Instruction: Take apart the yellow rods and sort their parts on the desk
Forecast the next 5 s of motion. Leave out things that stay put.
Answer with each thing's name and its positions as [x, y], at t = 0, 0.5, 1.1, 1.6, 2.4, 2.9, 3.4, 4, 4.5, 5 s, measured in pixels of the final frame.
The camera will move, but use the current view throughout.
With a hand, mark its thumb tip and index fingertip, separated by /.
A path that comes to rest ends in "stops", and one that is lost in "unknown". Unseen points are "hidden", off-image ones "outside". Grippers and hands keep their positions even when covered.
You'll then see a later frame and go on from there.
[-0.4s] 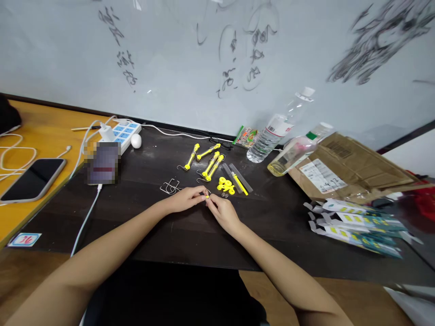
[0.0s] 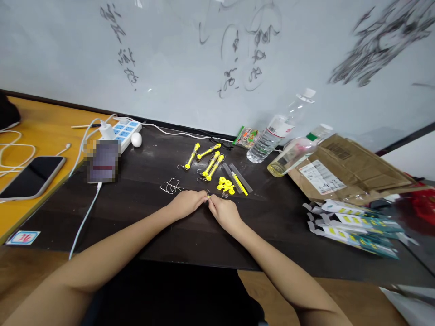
yellow inner rod with spring: [208, 197] [210, 194] [209, 192] [210, 204] [205, 187] [202, 192] [215, 188] [203, 183] [190, 180] [192, 189]
yellow round end cap: hidden hidden hidden [214, 207] [204, 203] [197, 200] [231, 187] [208, 192] [210, 192] [233, 191]
left hand: [248, 193]/[245, 195] [247, 192]/[243, 193] [246, 188]/[241, 189] [254, 205]/[252, 203] [248, 184]/[248, 189] [249, 181]/[253, 185] [251, 189]/[251, 182] [243, 175]/[245, 170] [230, 161]/[232, 158] [240, 174]/[241, 166]
right hand: [251, 195]/[253, 201] [252, 193]/[254, 202] [252, 191]/[256, 203] [249, 197]/[250, 200] [251, 182]/[245, 182] [237, 203]/[240, 198] [251, 188]/[252, 184] [248, 193]/[252, 188] [250, 191]/[250, 186] [275, 191]/[276, 188]

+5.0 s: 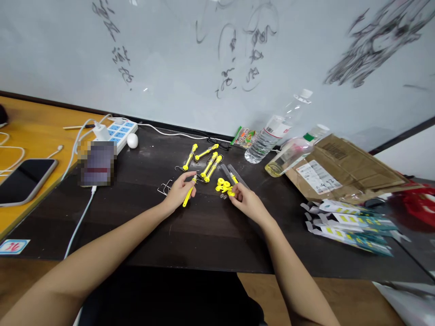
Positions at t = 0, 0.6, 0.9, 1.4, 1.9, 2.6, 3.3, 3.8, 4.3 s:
yellow inner rod with spring: [189, 193] [206, 200] [211, 188] [228, 176] [233, 176] [232, 180] stops
assembled yellow rod with hook: [213, 168] [213, 168] [213, 168] [213, 168] [213, 168] [213, 168] [214, 165] [200, 196] [186, 204]
clear plastic tube: [239, 177] [239, 177] [239, 177] [239, 177] [240, 169] [242, 165] [251, 174] stops
left hand: [239, 176]/[239, 168] [248, 185]/[243, 175] [251, 189]/[246, 177] [247, 186]/[246, 173] [247, 187]/[247, 176] [245, 190]/[249, 189] [244, 194]/[250, 196] [241, 178]/[238, 166] [245, 185]/[249, 188]
right hand: [274, 192]/[275, 189] [262, 193]/[264, 199] [257, 191]/[262, 197] [272, 175]/[277, 181] [277, 175]/[279, 180] [276, 168]/[280, 172] [254, 158]/[262, 153] [243, 186]/[250, 188] [258, 177]/[262, 187]

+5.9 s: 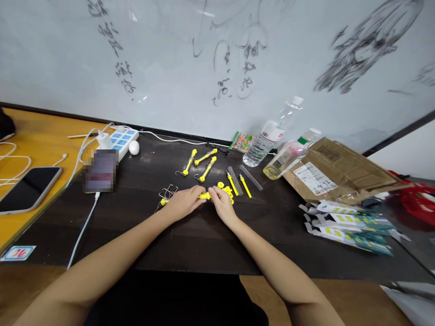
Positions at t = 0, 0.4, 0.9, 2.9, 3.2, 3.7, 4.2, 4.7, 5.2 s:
right hand: [251, 183]/[258, 194] [250, 185]/[255, 194] [249, 184]/[253, 192] [249, 184]/[253, 191] [251, 180]/[254, 191] [248, 190]/[249, 191] [248, 184]/[252, 188] [248, 186]/[248, 185] [249, 187]/[250, 182]

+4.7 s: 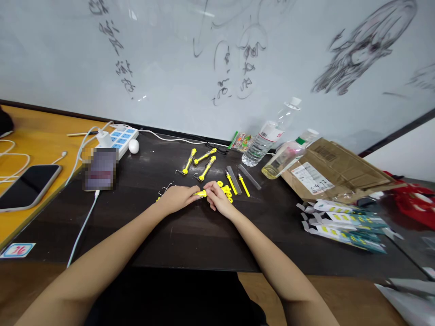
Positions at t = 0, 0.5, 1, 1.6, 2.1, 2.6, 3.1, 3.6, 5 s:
right hand: [248, 184]/[247, 184] [248, 186]/[249, 181] [250, 180]/[250, 188] [250, 187]/[251, 187] [251, 179]/[252, 188] [249, 188]/[251, 187] [254, 178]/[252, 184] [249, 186]/[250, 183] [251, 187]/[249, 184]

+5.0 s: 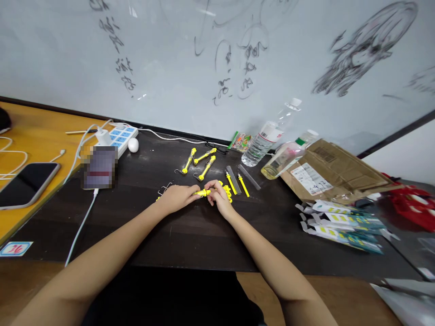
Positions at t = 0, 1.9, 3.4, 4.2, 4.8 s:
right hand: [251, 186]/[249, 183] [251, 183]/[248, 182] [254, 179]/[257, 178] [272, 191]/[271, 188] [259, 182]/[260, 184]

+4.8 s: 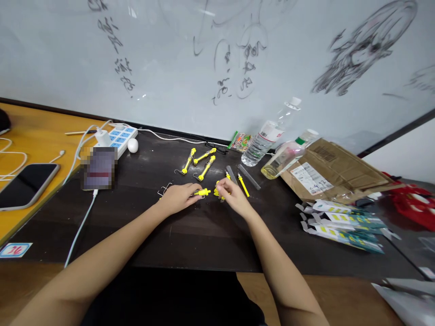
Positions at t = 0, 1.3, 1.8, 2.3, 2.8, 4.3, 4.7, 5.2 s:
assembled yellow rod with hook: [185, 197] [191, 203] [189, 200] [188, 200] [188, 197] [186, 200] [187, 201] [188, 205]
left hand: [242, 191]/[243, 185] [246, 187]/[244, 191] [242, 190]/[241, 186] [242, 189]/[245, 184] [242, 184]/[245, 183] [243, 187]/[241, 186] [244, 189]/[243, 189] [246, 191]/[241, 196]
right hand: [259, 182]/[260, 184] [250, 189]/[252, 178] [246, 188]/[248, 193] [246, 191]/[249, 195] [250, 186]/[250, 192] [246, 192]/[244, 196] [249, 188]/[250, 191] [246, 190]/[247, 195]

